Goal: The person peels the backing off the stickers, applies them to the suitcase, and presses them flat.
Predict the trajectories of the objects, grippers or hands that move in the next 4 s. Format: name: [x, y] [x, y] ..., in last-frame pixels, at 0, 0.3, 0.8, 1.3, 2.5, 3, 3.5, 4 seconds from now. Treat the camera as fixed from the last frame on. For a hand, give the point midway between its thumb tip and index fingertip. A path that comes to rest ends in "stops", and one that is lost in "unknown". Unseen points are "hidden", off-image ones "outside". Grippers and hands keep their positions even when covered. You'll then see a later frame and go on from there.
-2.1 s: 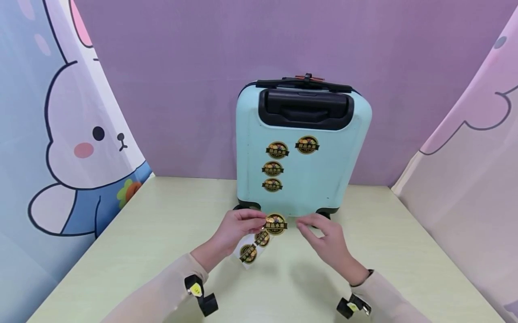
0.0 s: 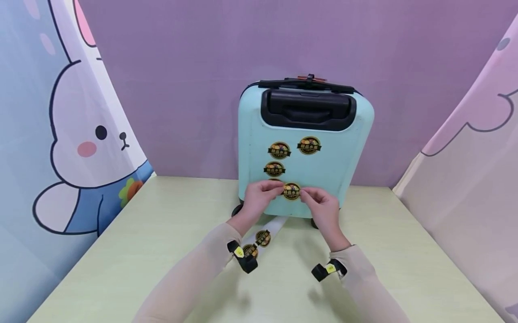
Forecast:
round black and gold sticker: [291, 191] [295, 185] [301, 175] [304, 168] stops
left hand: [283, 187] [287, 181] [292, 171] [295, 168] [296, 170] [294, 167] [295, 169] [297, 175]
right hand: [299, 191] [304, 185] [310, 176] [312, 169] [312, 173] stops

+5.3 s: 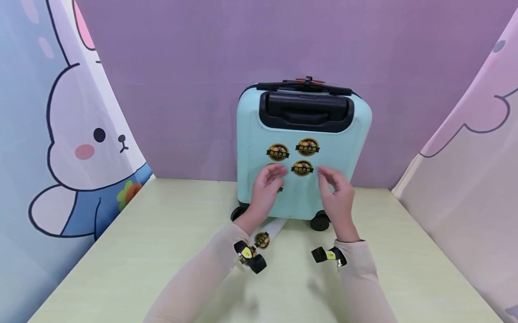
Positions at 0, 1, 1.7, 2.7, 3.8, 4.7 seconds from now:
left hand: [282, 173] [280, 171] [278, 171] [274, 178] [260, 196] [240, 227]
right hand: [318, 172] [299, 162] [305, 167] [325, 169] [317, 196] [302, 225]

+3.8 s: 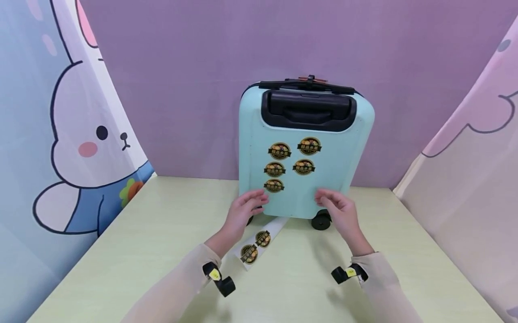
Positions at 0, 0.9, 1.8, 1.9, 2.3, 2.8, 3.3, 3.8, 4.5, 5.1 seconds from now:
round black and gold sticker: [249, 254] [249, 254] [249, 254] [249, 254] [249, 254] [251, 253] [251, 254] [253, 246] [262, 241] [269, 238]
white sticker backing strip: [263, 239] [263, 239] [263, 239] [263, 239] [263, 239] [264, 238] [265, 239] [268, 235] [275, 230] [283, 226]
left hand: [261, 195] [241, 226] [234, 261] [234, 262] [233, 258] [238, 260] [238, 259] [240, 247] [251, 239] [259, 237]
right hand: [318, 195] [303, 224] [291, 244] [289, 245] [280, 254] [273, 265] [275, 262] [276, 252] [266, 244] [261, 243]

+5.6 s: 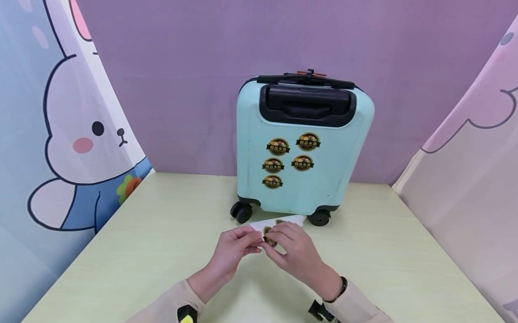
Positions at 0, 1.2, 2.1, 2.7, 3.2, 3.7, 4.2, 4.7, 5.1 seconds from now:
round black and gold sticker: [270, 236] [268, 232] [268, 233] [270, 235] [271, 235] [274, 234] [276, 233] [277, 233] [281, 233]
white sticker backing strip: [278, 223] [272, 224] [275, 224] [275, 226] [273, 229] [266, 238] stops
left hand: [260, 235] [260, 236] [257, 236] [254, 236] [251, 236] [249, 237] [246, 241] [240, 243] [237, 244]
right hand: [262, 241] [267, 242] [273, 237] [275, 237] [277, 236] [281, 234] [285, 231] [286, 232] [289, 231]

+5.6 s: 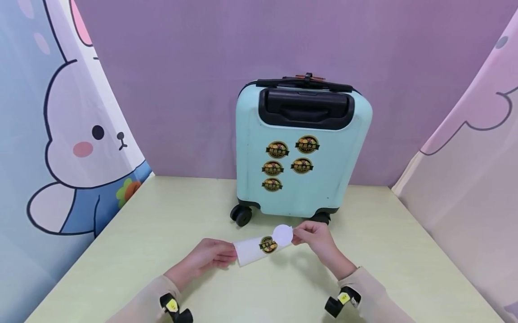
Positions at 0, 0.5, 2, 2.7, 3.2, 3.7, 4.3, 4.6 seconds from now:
round black and gold sticker: [282, 235] [285, 231] [279, 231] [278, 234] [277, 233] [276, 230] [277, 217] [280, 212]
left hand: [233, 250] [230, 246] [264, 236] [266, 238] [266, 237] [264, 234] [264, 220] [267, 216]
right hand: [292, 234] [293, 230] [287, 229] [287, 233] [287, 233] [292, 231] [297, 225] [299, 218]

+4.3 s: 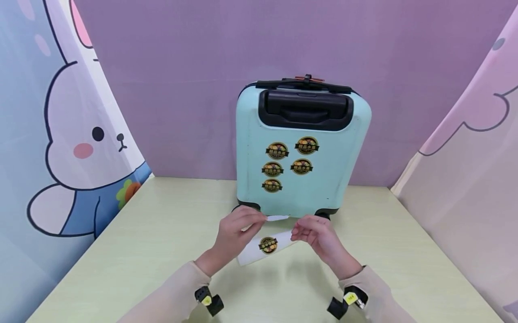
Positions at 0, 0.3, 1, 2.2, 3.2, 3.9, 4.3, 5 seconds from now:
round black and gold sticker: [277, 218] [280, 212] [285, 206] [292, 200] [297, 192] [299, 185] stops
left hand: [265, 221] [267, 217] [273, 209] [282, 200] [288, 191] stops
right hand: [297, 225] [299, 219] [305, 206] [302, 202] [305, 197] [307, 191] stops

